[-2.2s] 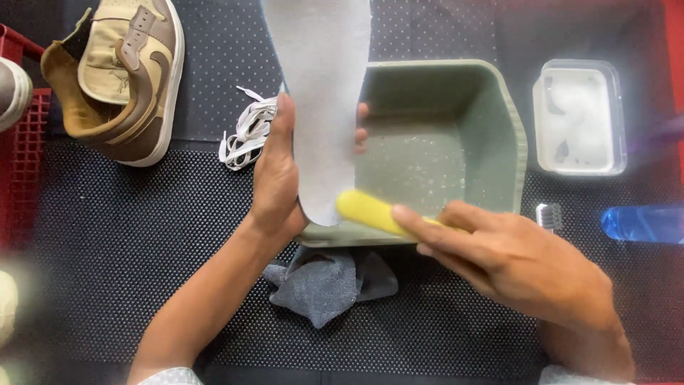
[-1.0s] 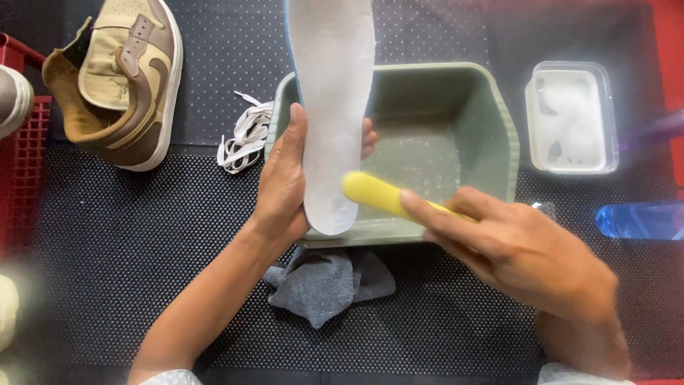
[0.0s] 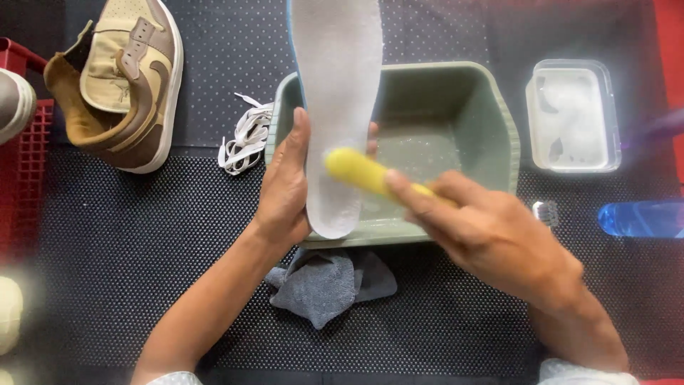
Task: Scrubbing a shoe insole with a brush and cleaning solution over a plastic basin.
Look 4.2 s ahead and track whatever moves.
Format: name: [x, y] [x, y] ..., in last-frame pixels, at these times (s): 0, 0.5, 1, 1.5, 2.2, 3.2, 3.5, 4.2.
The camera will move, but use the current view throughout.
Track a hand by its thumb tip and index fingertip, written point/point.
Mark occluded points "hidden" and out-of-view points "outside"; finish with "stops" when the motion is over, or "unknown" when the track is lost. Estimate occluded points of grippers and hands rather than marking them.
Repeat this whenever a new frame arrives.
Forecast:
white insole with blue edge: [339, 101] [341, 101] [338, 101] [338, 100] [321, 97] [327, 101] [336, 102] [380, 118]
yellow scrub brush: [383, 180] [372, 186] [370, 200] [369, 203] [402, 219] [408, 214] [376, 214] [437, 148]
left hand: [298, 112]/[347, 96] [299, 113]/[350, 100] [294, 112]/[353, 103] [292, 111]/[349, 99] [279, 105]/[336, 93] [287, 106]/[342, 97] [296, 109]/[353, 104] [340, 130]/[387, 135]
right hand: [420, 220]/[395, 180] [415, 221]/[387, 183] [413, 234]/[382, 196] [413, 233]/[381, 196] [441, 247]/[400, 212] [450, 243]/[408, 209] [419, 242]/[383, 205] [462, 187]/[442, 144]

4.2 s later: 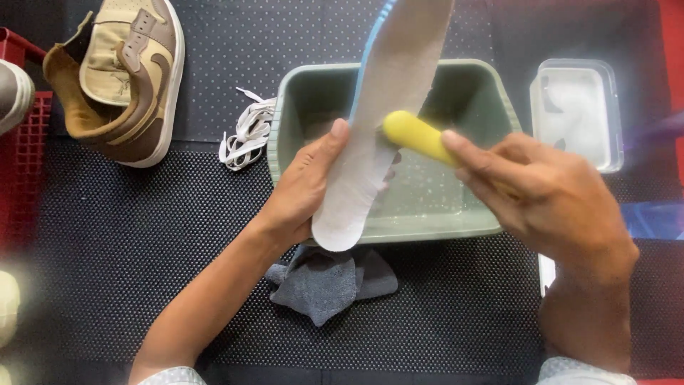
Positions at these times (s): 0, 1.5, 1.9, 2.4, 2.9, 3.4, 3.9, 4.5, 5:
white insole with blue edge: [383, 115] [378, 128] [379, 126] [367, 123] [364, 119] [356, 118] [345, 118] [350, 159] [358, 178]
yellow scrub brush: [439, 147] [393, 155] [406, 131] [414, 136] [402, 163] [384, 191] [381, 213] [406, 167] [451, 141]
left hand: [343, 127]/[388, 133] [341, 126]/[380, 141] [337, 123]/[388, 143] [324, 116]/[376, 130] [324, 116]/[380, 130] [317, 113]/[369, 119] [307, 108]/[366, 107] [315, 116]/[383, 123] [341, 128]/[399, 154]
right hand: [463, 186]/[444, 142] [410, 219]/[402, 161] [418, 203]/[423, 145] [426, 206]/[424, 148] [426, 227]/[416, 165] [408, 244]/[393, 184] [428, 269]/[389, 211] [457, 191]/[423, 151] [472, 154]/[459, 120]

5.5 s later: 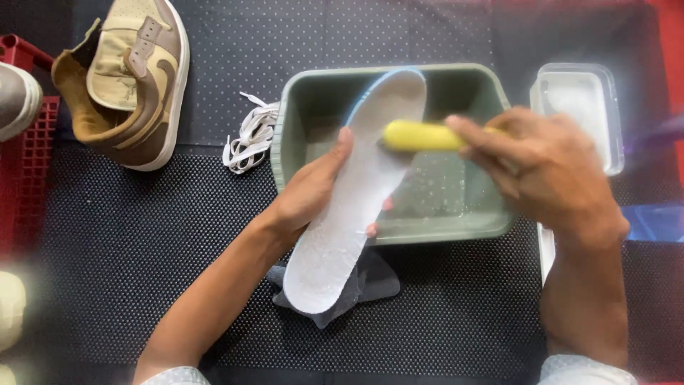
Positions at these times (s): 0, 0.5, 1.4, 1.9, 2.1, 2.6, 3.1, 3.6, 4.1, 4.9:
white insole with blue edge: [360, 186] [361, 189] [363, 185] [363, 189] [363, 186] [362, 187] [363, 184] [362, 180] [363, 176] [352, 166]
yellow scrub brush: [446, 137] [425, 152] [447, 113] [423, 124] [441, 104] [429, 120] [445, 106] [424, 113] [419, 127] [401, 152]
left hand: [346, 131]/[393, 172] [344, 129]/[402, 171] [347, 131]/[399, 180] [340, 127]/[400, 179] [340, 127]/[396, 176] [342, 128]/[396, 164] [350, 133]/[390, 154] [342, 128]/[398, 163] [340, 124]/[397, 154] [324, 119]/[386, 135]
right hand: [466, 158]/[450, 124] [453, 163]/[438, 129] [458, 135]/[454, 101] [439, 143]/[429, 113] [451, 124]/[448, 91] [438, 137]/[434, 106] [459, 121]/[456, 89] [440, 145]/[442, 100] [428, 175]/[428, 121] [414, 211]/[409, 151]

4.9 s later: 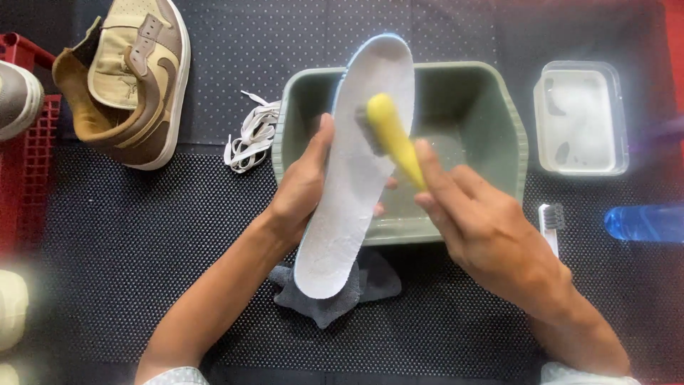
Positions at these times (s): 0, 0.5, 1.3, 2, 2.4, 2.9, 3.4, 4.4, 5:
white insole with blue edge: [355, 167] [357, 163] [358, 163] [369, 173] [362, 171] [359, 168] [365, 174] [367, 186] [365, 186]
yellow scrub brush: [405, 153] [400, 155] [386, 206] [421, 132] [428, 128] [437, 131] [456, 127] [455, 120] [437, 161]
left hand: [327, 120]/[389, 135] [325, 119]/[391, 134] [327, 117]/[389, 145] [345, 125]/[398, 151] [339, 122]/[394, 150] [332, 119]/[390, 148] [338, 124]/[391, 153] [353, 130]/[400, 170] [350, 131]/[400, 165]
right hand: [418, 212]/[413, 152] [414, 213]/[414, 156] [411, 247]/[399, 189] [424, 191]/[436, 131] [430, 190]/[437, 129] [436, 189]/[445, 131] [453, 185]/[462, 123] [482, 152]/[479, 105] [477, 165]/[462, 127]

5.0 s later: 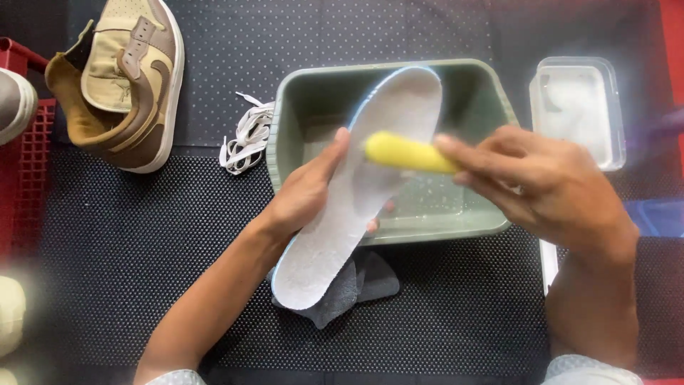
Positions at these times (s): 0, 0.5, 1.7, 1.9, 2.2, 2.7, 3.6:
white insole with blue edge: [360, 185] [361, 185] [360, 177] [361, 179] [356, 174] [359, 172] [355, 169]
yellow scrub brush: [432, 158] [454, 122] [522, 59] [463, 98] [471, 107] [452, 107] [413, 133]
left hand: [344, 130]/[395, 163] [345, 130]/[395, 170] [341, 122]/[388, 152] [340, 122]/[386, 151] [338, 121]/[380, 149] [335, 121]/[377, 145] [330, 116]/[381, 137]
right hand: [472, 162]/[456, 125] [474, 148]/[468, 109] [523, 89]/[539, 48] [478, 119]/[481, 83] [484, 134]/[481, 94] [461, 143]/[464, 97] [423, 182]/[430, 123]

